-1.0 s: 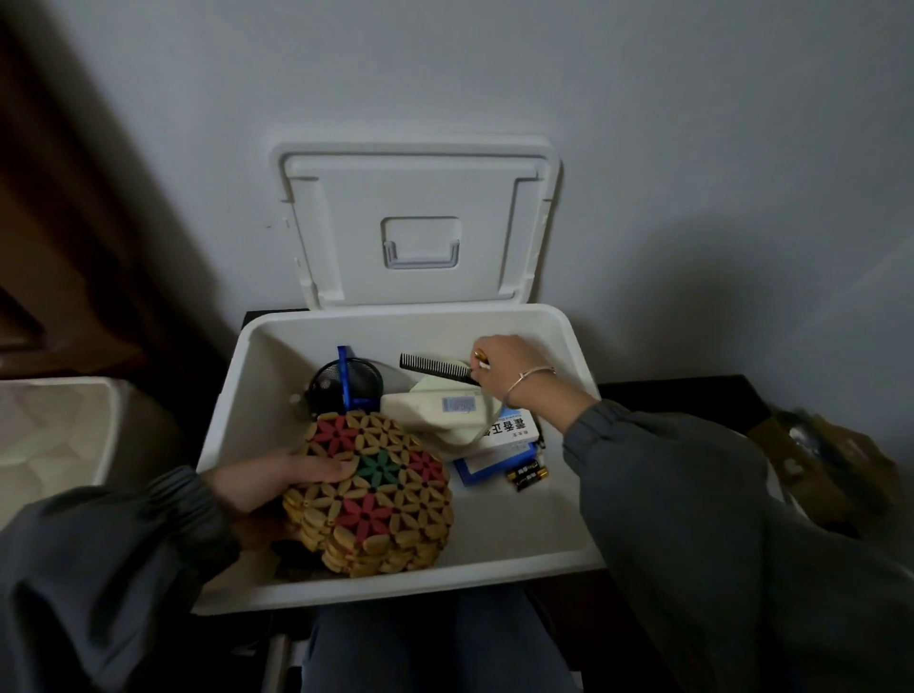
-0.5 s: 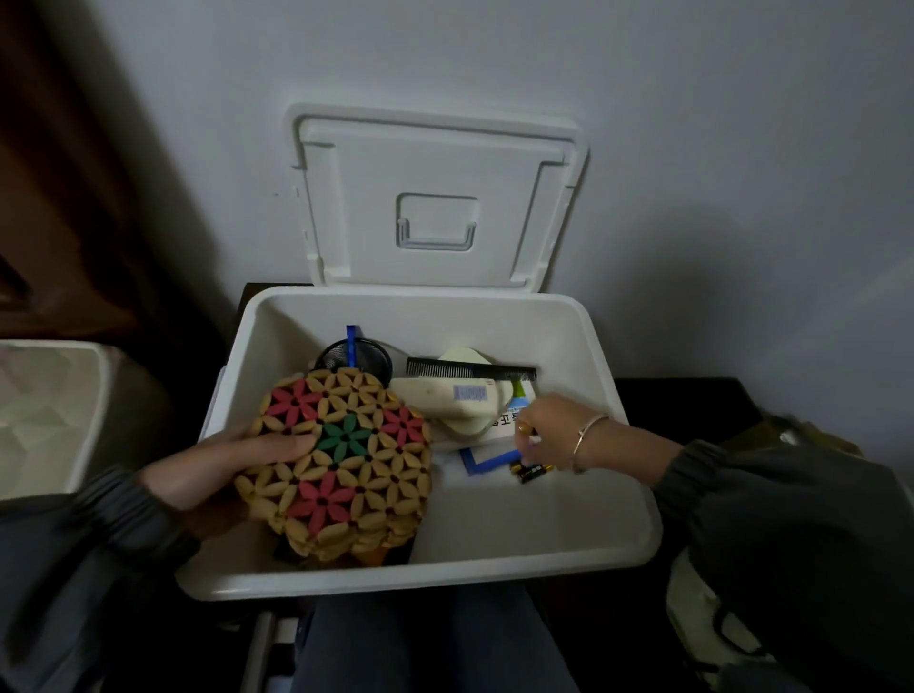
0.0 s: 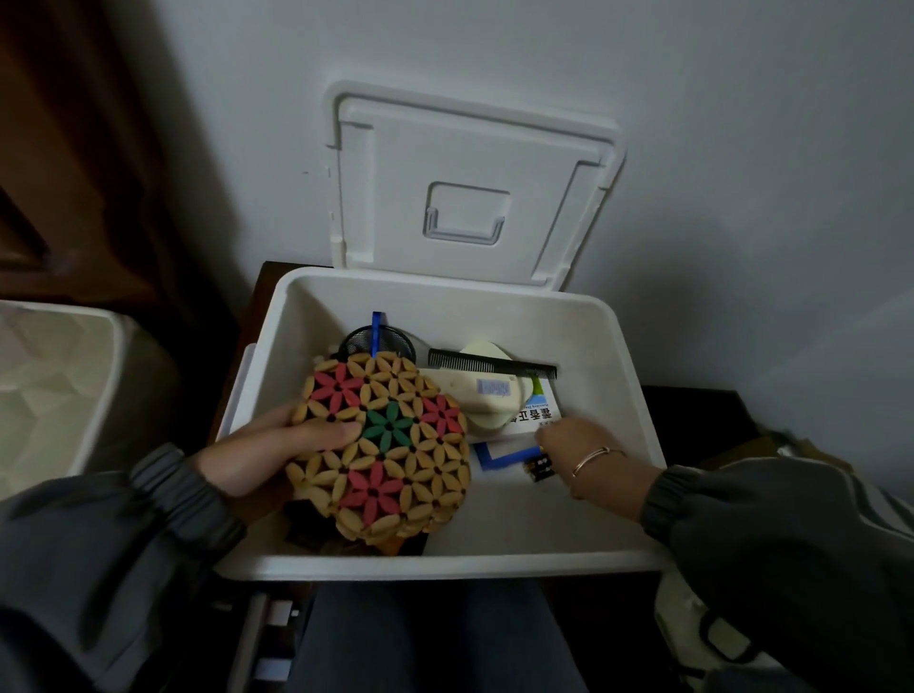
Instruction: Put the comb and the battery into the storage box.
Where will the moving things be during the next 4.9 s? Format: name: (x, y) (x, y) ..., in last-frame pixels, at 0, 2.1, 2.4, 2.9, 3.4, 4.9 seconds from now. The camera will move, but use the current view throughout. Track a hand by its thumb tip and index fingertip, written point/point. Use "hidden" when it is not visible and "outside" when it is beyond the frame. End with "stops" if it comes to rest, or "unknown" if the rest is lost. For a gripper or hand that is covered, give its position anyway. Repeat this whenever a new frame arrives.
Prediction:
woven bamboo flower trivets: (380, 447) (363, 480) (351, 481) (394, 491) (396, 488) (523, 456)
bunch of black and gold batteries: (544, 434) hidden hidden hidden (507, 378) (507, 358)
white medicine box: (523, 414) (523, 414) (524, 405) (497, 374) (493, 358) (477, 346)
pale green square case: (486, 386) (486, 386) (490, 389) (455, 344) (449, 340) (437, 328)
white remote control: (471, 390) (471, 390) (470, 387) (469, 358) (459, 349) (443, 334)
black comb: (491, 364) (491, 364) (491, 361) (505, 333) (501, 324) (498, 301)
left hand: (353, 451)/(384, 404) (335, 484)/(361, 457) (319, 485)/(352, 454) (376, 494)/(397, 469) (380, 485)/(393, 467) (511, 445)/(474, 422)
right hand: (546, 469)/(542, 451) (522, 486)/(509, 475) (516, 468)/(509, 465) (535, 411)/(510, 390) (515, 376)/(514, 365) (509, 360)/(509, 350)

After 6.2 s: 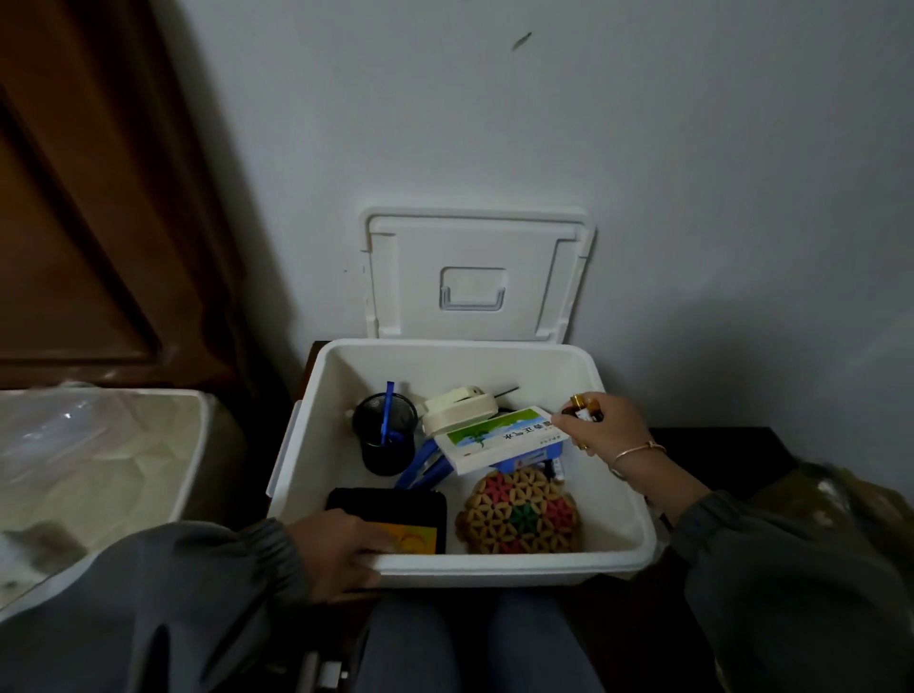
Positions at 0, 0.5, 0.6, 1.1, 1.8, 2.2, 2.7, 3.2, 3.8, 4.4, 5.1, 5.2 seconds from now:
bunch of black and gold batteries: (583, 409) (610, 385) (617, 379) (626, 357) (638, 357) (601, 377) (503, 391) (488, 404) (506, 432) stops
white medicine box: (501, 439) (519, 431) (519, 431) (517, 418) (517, 365) (414, 353) (354, 379) (336, 392) (328, 404) (300, 406) (298, 408) (293, 406)
pale green square case: (460, 416) (460, 416) (461, 412) (469, 390) (481, 356) (391, 448) (336, 482) (324, 493) (322, 506) (308, 514) (320, 497) (320, 496)
white remote control: (454, 400) hidden hidden hidden hidden (432, 472) (383, 494) (369, 501) (366, 516) (358, 526) (377, 508) (378, 503)
black comb: (503, 393) (503, 393) (503, 393) (503, 393) (471, 425) (448, 448) (396, 483) (383, 491) (382, 501) (373, 500) (385, 480) (384, 475)
blue box with black cord: (528, 457) (528, 457) (528, 457) (528, 457) (528, 457) (528, 457) (528, 457) (528, 457) (501, 458) (545, 406) (557, 453) (538, 473)
left hand: (387, 572)/(401, 554) (497, 474)/(477, 390) (493, 470)/(479, 389) (471, 441)/(473, 395) (501, 396)/(479, 358) (409, 400)/(408, 376) (354, 431)/(353, 397) (337, 440)/(340, 409) (329, 453)/(335, 424) (302, 463)/(315, 425) (311, 454)/(321, 422) (310, 451)/(320, 420)
right hand: (554, 419)/(559, 419) (565, 399)/(575, 409) (567, 399)/(578, 409) (570, 395)/(580, 406) (588, 390)/(593, 397) (565, 406)/(575, 414) (516, 422)/(522, 412) (512, 415)/(530, 403) (501, 478)/(503, 435) (542, 393)/(551, 389) (537, 397)/(541, 419) (513, 418)/(529, 441)

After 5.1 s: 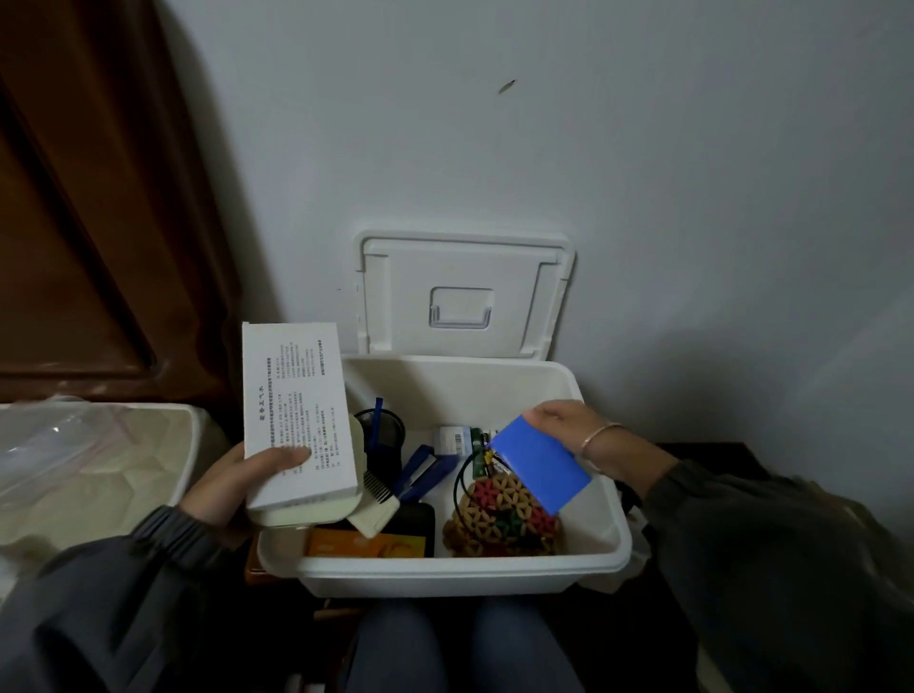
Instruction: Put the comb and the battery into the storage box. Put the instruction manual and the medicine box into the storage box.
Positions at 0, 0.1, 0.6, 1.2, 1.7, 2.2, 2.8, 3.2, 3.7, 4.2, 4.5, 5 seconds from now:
white medicine box: (299, 417) (294, 415) (300, 399) (358, 380) (338, 413) (337, 430) (303, 423) (296, 422) (276, 408) (280, 423) stops
pale green square case: (317, 503) (317, 503) (330, 474) (405, 432) (394, 453) (388, 473) (370, 460) (363, 461) (483, 424) (501, 442) stops
white remote control: (373, 512) (374, 506) (387, 480) (456, 471) (509, 437) (509, 464) (502, 454) (501, 436) hidden hidden hidden hidden
black comb: (378, 487) (378, 483) (388, 464) (454, 402) (527, 391) (519, 431) (461, 477) stops
blue box with black cord: (541, 463) (523, 482) (524, 527) (519, 513) stops
black zip pouch: (404, 524) (404, 524) (404, 524) (404, 524) (404, 524) (404, 524) (404, 524) (404, 524) (404, 524) (404, 524) (404, 524) (355, 506)
left hand: (310, 461)/(318, 432) (309, 459)/(318, 430) (304, 442)/(323, 417) (370, 419)/(378, 395) (340, 449)/(361, 418) (340, 460)/(360, 433) (318, 447)/(329, 420) (309, 452)/(324, 426) (286, 430)/(301, 408) (279, 437)/(294, 421) stops
right hand: (522, 409)/(526, 430) (499, 429)/(514, 451) (513, 488)/(523, 489) (452, 455)/(445, 447) (507, 435)/(506, 433) (485, 440)/(521, 466) (512, 457)/(519, 467) (420, 439)/(417, 458) (496, 421)/(498, 422) (522, 440)/(532, 422) (398, 521)/(407, 477) (392, 559)/(402, 519)

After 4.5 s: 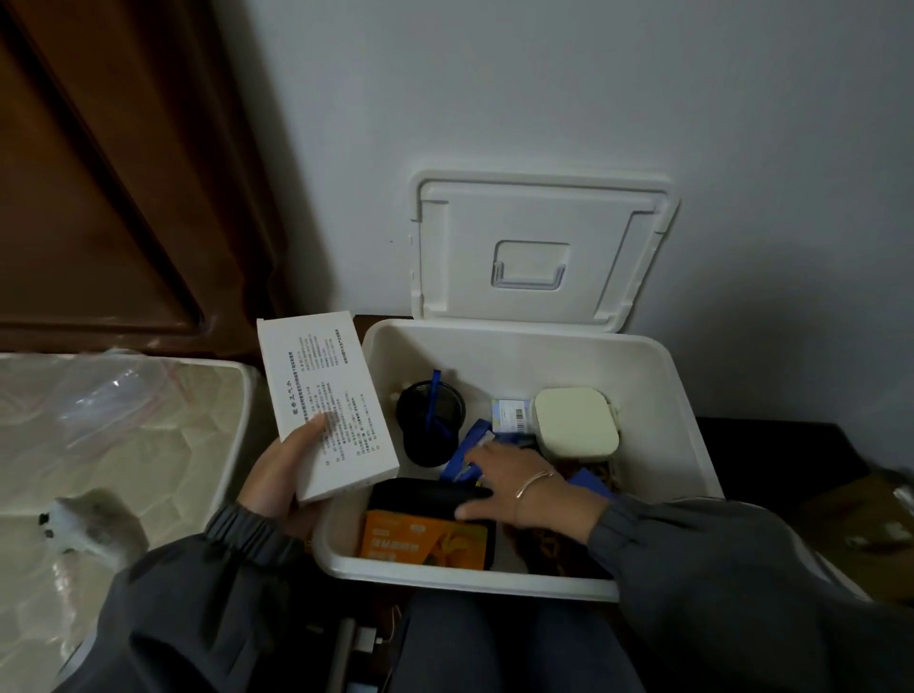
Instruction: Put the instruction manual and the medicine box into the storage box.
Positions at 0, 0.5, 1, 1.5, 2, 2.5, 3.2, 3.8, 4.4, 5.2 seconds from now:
white medicine box: (327, 404) (329, 405) (347, 404) (386, 426) (402, 512) (382, 462) (360, 408) (368, 406) (335, 343) (385, 394)
orange pineapple-print box: (424, 542) (426, 541) (558, 450) (510, 449) (467, 545) (405, 459) (313, 408) (315, 413) (354, 426) (460, 442)
black zip pouch: (426, 502) (422, 504) (531, 482) (450, 484) (428, 537) (368, 468) (353, 413) (356, 418) (306, 411) (417, 414)
silver blister packs: hidden hidden (405, 546) (405, 546) (405, 546) (405, 546) (405, 546) (411, 537) (613, 428) (621, 430)
left hand: (330, 420)/(347, 407) (330, 421)/(343, 404) (345, 422)/(347, 391) (420, 455)/(442, 429) (431, 466)/(455, 441) (429, 424)/(409, 388) (309, 408)/(332, 400) (315, 411)/(337, 406) (370, 427)/(345, 399) (443, 466)/(393, 415)
right hand: (458, 509)/(466, 458) (451, 548)/(460, 503) (559, 457)/(567, 438) (511, 426)/(512, 436) (465, 479)/(467, 433) (423, 428)/(417, 397) (420, 534)/(402, 504) (433, 546)/(426, 531) (612, 396)/(629, 368) (661, 413)/(671, 383)

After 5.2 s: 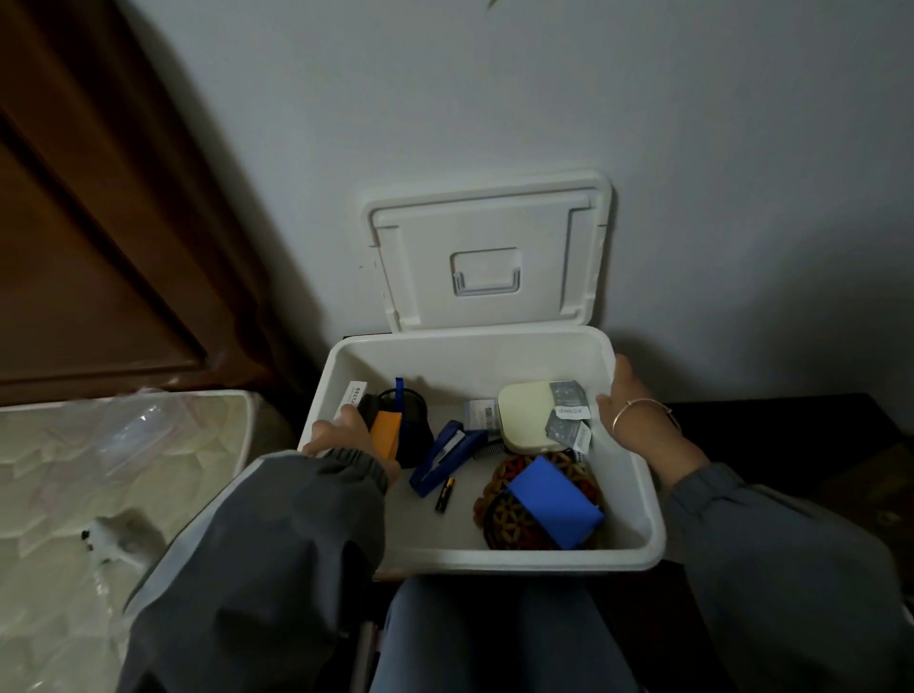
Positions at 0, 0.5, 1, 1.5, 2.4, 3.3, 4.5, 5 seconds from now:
white medicine box: (348, 403) (360, 405) (369, 407) (275, 459) stops
pale green square case: (534, 416) (534, 416) (534, 416) (534, 416) (532, 418) (514, 352) (347, 403) (340, 404)
orange pineapple-print box: (384, 436) (395, 453) (404, 467) (391, 497) hidden (376, 494) stops
black zip pouch: (367, 417) (368, 428) (370, 437) (370, 444) hidden hidden (312, 464) (312, 464)
right hand: (604, 397)/(615, 367) (605, 395)/(614, 362) (602, 394)/(611, 359) (598, 394)/(606, 356) (599, 394)/(608, 353) (537, 320)/(526, 338) (474, 468)/(437, 436) (490, 456)/(461, 445)

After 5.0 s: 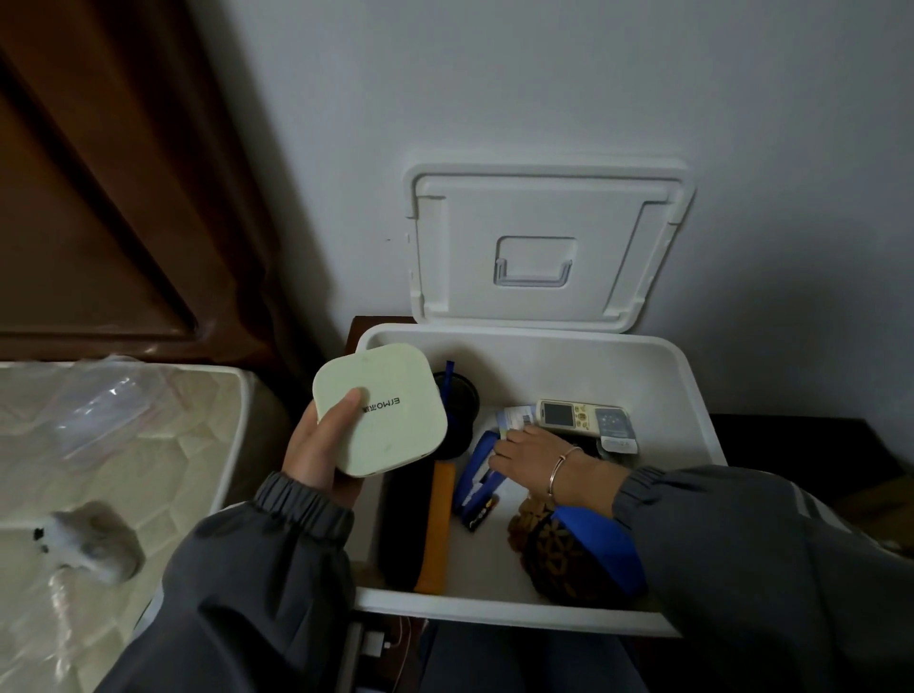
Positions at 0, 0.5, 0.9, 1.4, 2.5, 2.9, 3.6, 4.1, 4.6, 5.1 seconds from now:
pale green square case: (380, 409) (379, 409) (379, 409) (357, 404) (334, 402) (348, 415) (371, 467) (369, 467) (422, 508) (468, 542)
orange pineapple-print box: (436, 527) (436, 527) (452, 526) (401, 515) (386, 522) (398, 548) stops
black zip pouch: (404, 527) (404, 527) (413, 519) (373, 511) (362, 513) (368, 542) stops
blue stapler: (478, 476) (492, 487) (488, 459) (488, 459) (488, 459) (466, 492) (481, 495) (485, 498) (509, 473) (532, 458)
left hand: (362, 395)/(374, 372) (361, 394)/(374, 373) (362, 394)/(374, 370) (337, 389)/(353, 365) (316, 388)/(323, 367) (332, 399)/(335, 383) (365, 442)/(361, 430) (360, 444)/(359, 431) (439, 472)/(409, 464) (446, 520)/(435, 468)
right hand: (525, 469)/(493, 454) (482, 508)/(465, 458) (457, 491)/(486, 506) (401, 526)/(411, 517) (383, 504)/(414, 500) (466, 502)/(446, 464) (486, 507)/(444, 491) (489, 541)/(473, 509) (508, 503)/(487, 480) (534, 474)/(508, 441)

